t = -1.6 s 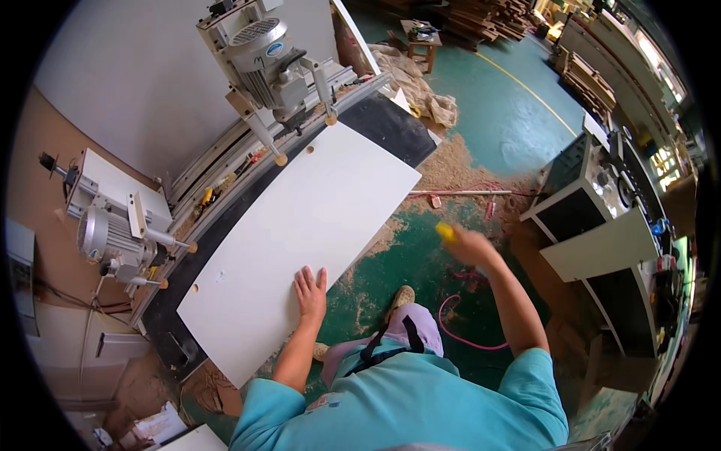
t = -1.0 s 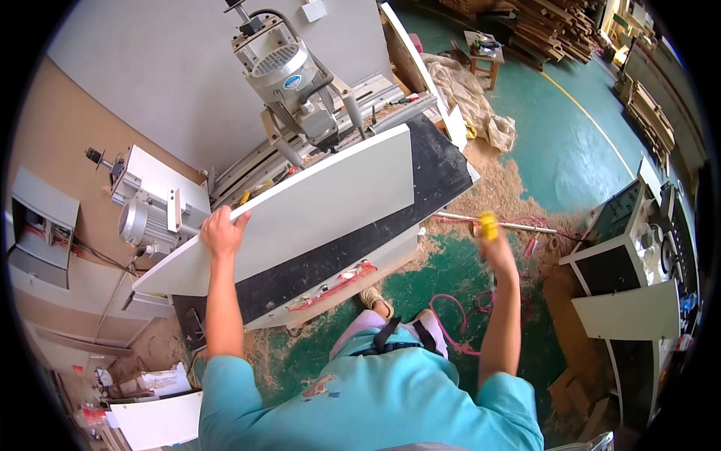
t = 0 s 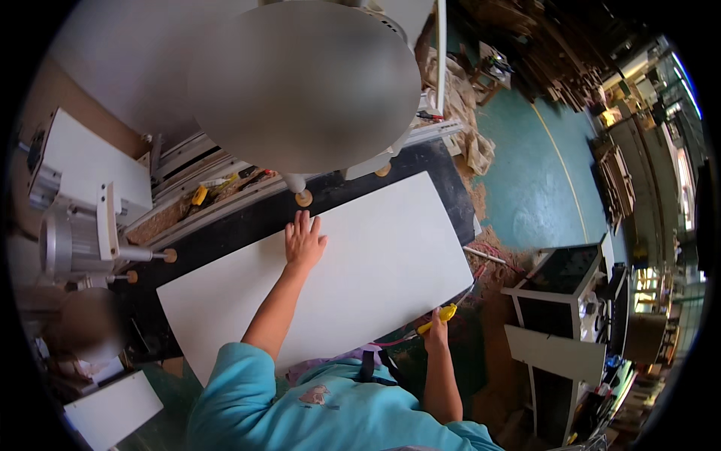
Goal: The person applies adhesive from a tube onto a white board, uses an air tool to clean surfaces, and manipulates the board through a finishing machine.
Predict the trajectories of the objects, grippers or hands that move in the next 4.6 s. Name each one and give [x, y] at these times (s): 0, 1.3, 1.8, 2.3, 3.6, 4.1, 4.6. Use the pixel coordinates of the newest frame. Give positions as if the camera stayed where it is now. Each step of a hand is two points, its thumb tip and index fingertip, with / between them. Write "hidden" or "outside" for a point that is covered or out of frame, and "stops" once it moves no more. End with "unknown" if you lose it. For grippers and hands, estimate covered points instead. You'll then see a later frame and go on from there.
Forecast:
white rectangular board: [327, 282] [322, 289] [266, 307] stops
yellow air blow gun with pink hose: [444, 316] [486, 311] [345, 332] [242, 353] [560, 326] [406, 285] [294, 330]
left hand: [327, 236]/[316, 220] [390, 302]/[387, 286] [268, 350]/[250, 344] [256, 381]/[258, 380] [216, 182]/[221, 176] [232, 253]/[240, 257] [249, 412]/[257, 409]
right hand: [438, 306]/[437, 303] [486, 317]/[480, 309] [357, 328]/[356, 323] [255, 355]/[261, 338] [542, 330]/[542, 326] [409, 299]/[405, 287] [309, 328]/[304, 315]

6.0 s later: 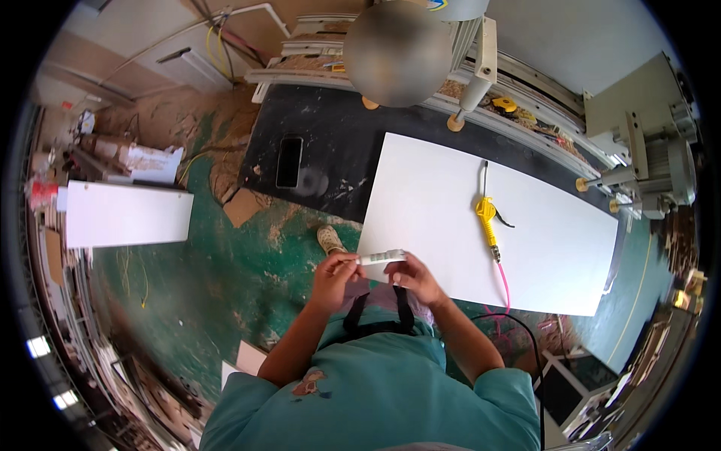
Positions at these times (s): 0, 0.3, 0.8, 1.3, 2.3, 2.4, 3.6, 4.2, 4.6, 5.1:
white adhesive tube: [383, 257] [369, 263] [329, 301] [278, 375] [240, 395] [241, 394] [247, 335] [251, 314] [256, 299] [251, 320]
small white nozzle cap: [357, 262] [346, 257] [310, 277] [275, 354] [233, 366] [233, 364] hidden [250, 285] [255, 277] [254, 291]
left hand: [352, 262]/[358, 257] [344, 260]/[340, 254] [308, 280]/[306, 275] [275, 309]/[268, 304] [228, 367]/[236, 358] [229, 366]/[236, 357] [248, 309]/[242, 307] [244, 289]/[249, 279] [254, 277]/[255, 265] [241, 290]/[257, 288]
right hand: [395, 274]/[390, 260] [366, 257]/[363, 256] [317, 286]/[318, 283] [281, 367]/[283, 360] [240, 384]/[242, 377] [240, 382]/[242, 375] [245, 311]/[254, 315] [245, 291]/[255, 289] [246, 292]/[258, 290] [245, 319]/[255, 317]

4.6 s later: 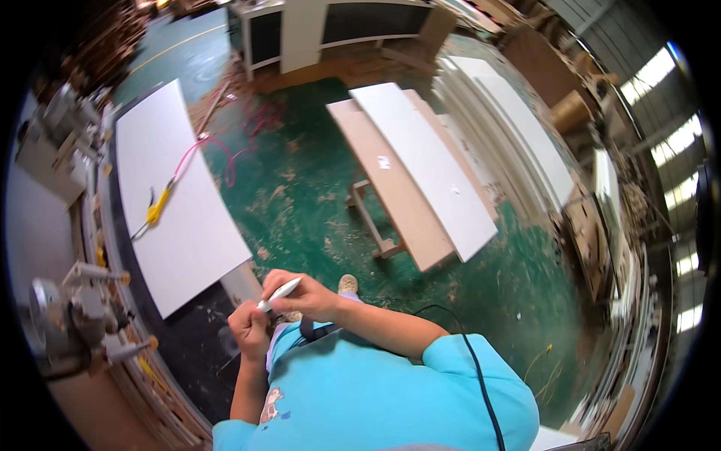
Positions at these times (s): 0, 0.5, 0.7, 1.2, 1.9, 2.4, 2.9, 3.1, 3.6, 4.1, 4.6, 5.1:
white adhesive tube: [283, 291] [296, 278] [294, 273] [321, 255] [341, 260] [351, 292] [352, 291] [350, 283] [351, 218] [381, 170] [365, 206] [339, 212]
small white nozzle cap: [263, 306] [271, 296] [269, 291] [299, 268] [324, 275] [340, 298] [342, 298] [339, 287] [330, 230] [347, 185] [337, 214] [310, 241]
left hand: [260, 306]/[269, 316] [276, 306]/[283, 299] [260, 302]/[269, 292] [211, 306]/[208, 305] [300, 322]/[297, 321] [287, 313]/[286, 313] [283, 308]/[281, 308] [304, 295]/[303, 295] [319, 236]/[319, 233] [335, 197]/[335, 191] [324, 217]/[324, 217] [317, 240]/[307, 232]
right hand: [276, 301]/[271, 295] [295, 282]/[286, 277] [289, 278]/[281, 271] [317, 261]/[312, 252] [336, 263]/[334, 260] [344, 297]/[346, 293] [346, 297]/[348, 292] [343, 286]/[346, 282] [340, 225]/[340, 218] [365, 181]/[364, 166] [345, 214]/[348, 200] [325, 225]/[318, 217]

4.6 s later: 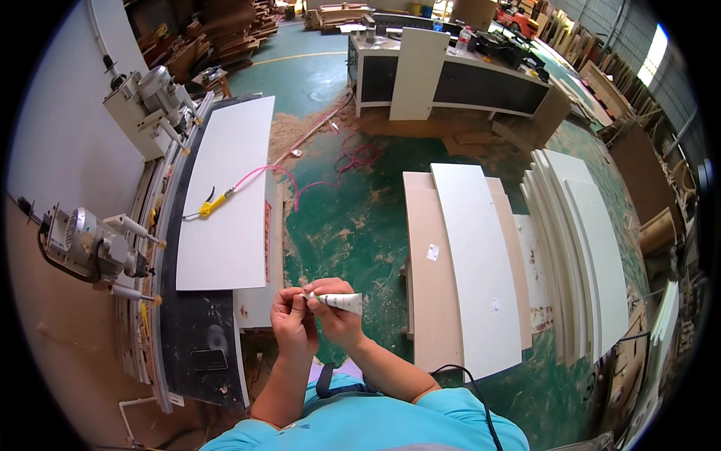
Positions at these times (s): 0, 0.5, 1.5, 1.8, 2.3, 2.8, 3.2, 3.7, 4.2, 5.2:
white adhesive tube: [339, 301] [308, 296] [279, 290] [290, 295] stops
small white nozzle cap: [308, 297] [277, 307] [190, 322] [179, 323] [176, 323] [177, 323] [176, 323] [176, 323] [179, 318] [189, 307]
left hand: [298, 293]/[300, 293] [283, 308]/[277, 298] [181, 316]/[182, 321] [178, 319]/[179, 325] [174, 318]/[176, 325] [175, 318]/[176, 324] [174, 318]/[175, 324] [174, 318]/[175, 324] [179, 317]/[180, 322] [187, 306]/[192, 311]
right hand: [312, 300]/[319, 289] [290, 301]/[289, 292] [277, 289]/[277, 282] [280, 294]/[287, 287] [274, 294]/[277, 288] [278, 298]/[285, 291] [274, 295]/[280, 288] [275, 297]/[280, 291] [279, 304]/[286, 299] [280, 302]/[284, 296]

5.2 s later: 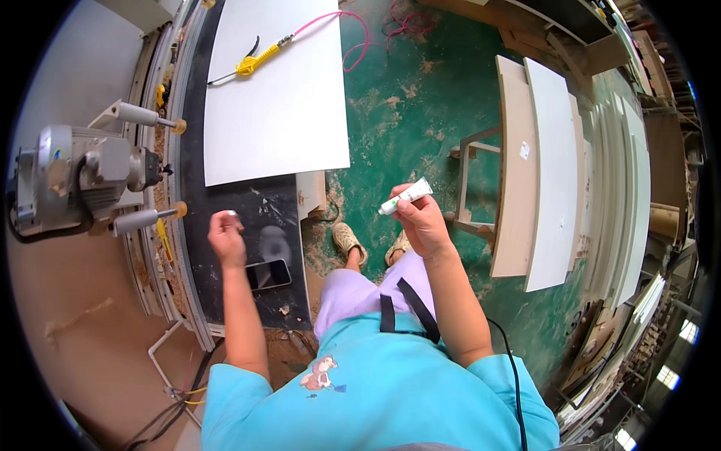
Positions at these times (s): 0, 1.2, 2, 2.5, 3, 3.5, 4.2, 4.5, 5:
white rectangular board: [276, 73] [276, 73] [276, 73] [276, 73] [276, 73] [276, 73] [276, 73] [276, 73] [276, 32]
yellow air blow gun with pink hose: [251, 64] [251, 64] [251, 64] [251, 64] [251, 64] [251, 64] [251, 64] [256, 66] outside
white adhesive tube: [407, 196] [475, 245] [442, 242] [433, 276] [427, 278] [371, 245] hidden hidden hidden
small white nozzle cap: [232, 213] [441, 254] [413, 235] hidden hidden hidden hidden hidden hidden
left hand: [230, 213]/[237, 217] [440, 253]/[433, 260] [411, 231]/[404, 241] [417, 274]/[415, 269] [417, 278]/[411, 275] [343, 264]/[345, 263] [177, 253]/[179, 261] [282, 191]/[274, 194] [342, 105]/[345, 102]
right hand: [399, 200]/[397, 188] [480, 269]/[486, 257] [457, 262]/[463, 249] [439, 288]/[438, 273] [435, 278]/[431, 279] [399, 239]/[393, 230] [284, 77]/[266, 65] [272, 59]/[248, 61] outside

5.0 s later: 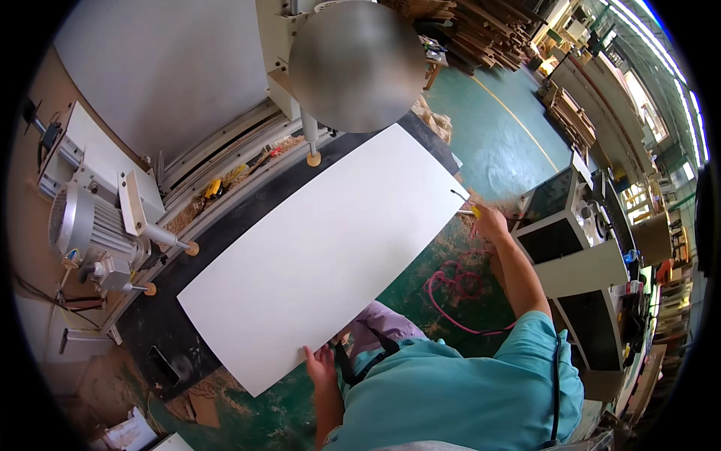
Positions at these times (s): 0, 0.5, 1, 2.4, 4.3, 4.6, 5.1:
white rectangular board: [321, 254] [317, 278] [315, 293] [670, 343] [612, 277] [602, 279] [596, 281]
yellow air blow gun with pink hose: [475, 212] [455, 141] stops
left hand: [304, 347]/[312, 342] [318, 377]/[316, 369] [315, 365]/[330, 361] [664, 322]/[659, 325] [586, 270]/[586, 266] [580, 265]/[579, 262] [580, 263]/[579, 257]
right hand: [475, 221]/[471, 209] [412, 160]/[401, 144] [305, 208]/[312, 194] unknown

